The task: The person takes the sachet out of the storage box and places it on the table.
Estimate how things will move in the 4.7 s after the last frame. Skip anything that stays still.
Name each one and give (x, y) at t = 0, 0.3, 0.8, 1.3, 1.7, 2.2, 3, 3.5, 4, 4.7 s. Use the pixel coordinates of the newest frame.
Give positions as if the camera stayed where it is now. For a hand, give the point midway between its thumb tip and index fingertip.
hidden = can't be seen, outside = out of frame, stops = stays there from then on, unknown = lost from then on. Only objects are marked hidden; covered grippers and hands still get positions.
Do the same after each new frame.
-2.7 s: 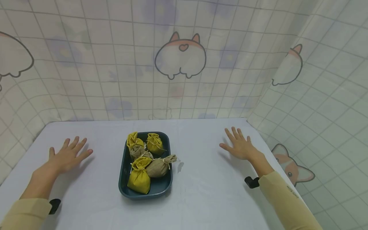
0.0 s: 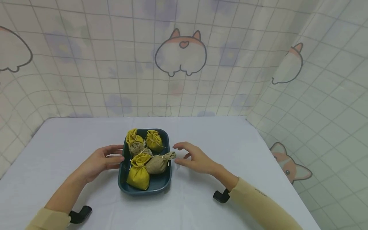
beige drawstring sachet: (157, 164) (157, 164) (156, 164) (156, 164) (155, 165) (156, 161) (179, 138) (194, 137) (198, 137) (200, 138)
right hand: (175, 153) (170, 155) (167, 154) (159, 154) (154, 155) (157, 150) (182, 128) (196, 127) (200, 128) (201, 129)

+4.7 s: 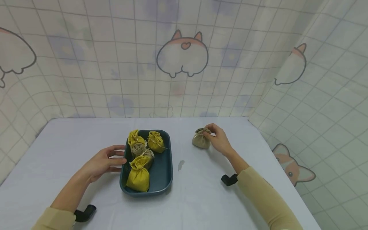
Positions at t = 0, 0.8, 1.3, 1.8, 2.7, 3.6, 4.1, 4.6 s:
right hand: (203, 130) (201, 123) (174, 132) (159, 138) (155, 138) (153, 136) (153, 134) (157, 130)

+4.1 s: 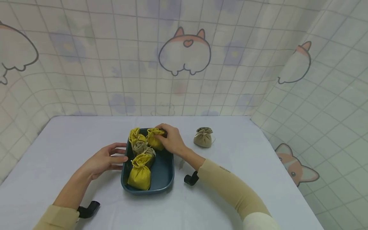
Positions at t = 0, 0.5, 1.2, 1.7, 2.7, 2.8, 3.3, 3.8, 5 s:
small yellow drawstring sachet: (155, 139) (158, 137) (176, 133) (192, 139) (204, 149) stops
right hand: (155, 132) (158, 128) (179, 125) (193, 131) (205, 141) (205, 141) (204, 144) (198, 140) (151, 158)

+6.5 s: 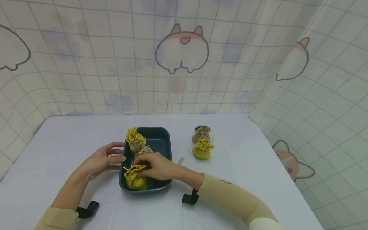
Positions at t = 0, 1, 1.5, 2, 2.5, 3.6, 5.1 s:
large yellow drawstring sachet: (137, 179) (143, 167) (154, 159) (176, 148) (194, 140) (221, 136) (217, 147)
right hand: (137, 170) (144, 158) (156, 149) (177, 140) (196, 132) (223, 128) (217, 133)

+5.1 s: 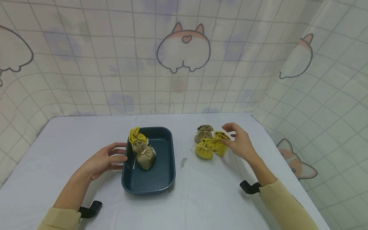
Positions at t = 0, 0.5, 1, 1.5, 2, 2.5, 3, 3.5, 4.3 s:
right hand: (220, 133) (209, 127) (192, 130) (172, 135) (158, 142) (151, 146) (149, 148) (148, 152) (146, 152)

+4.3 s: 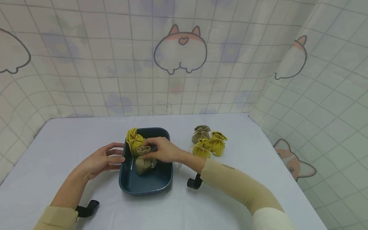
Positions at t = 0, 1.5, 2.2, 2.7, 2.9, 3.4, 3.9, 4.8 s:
beige drawstring sachet: (145, 162) (185, 150) (206, 152) (215, 158) stops
right hand: (144, 152) (187, 141) (208, 143) (215, 147) (216, 149) (218, 146) (215, 138) (169, 136)

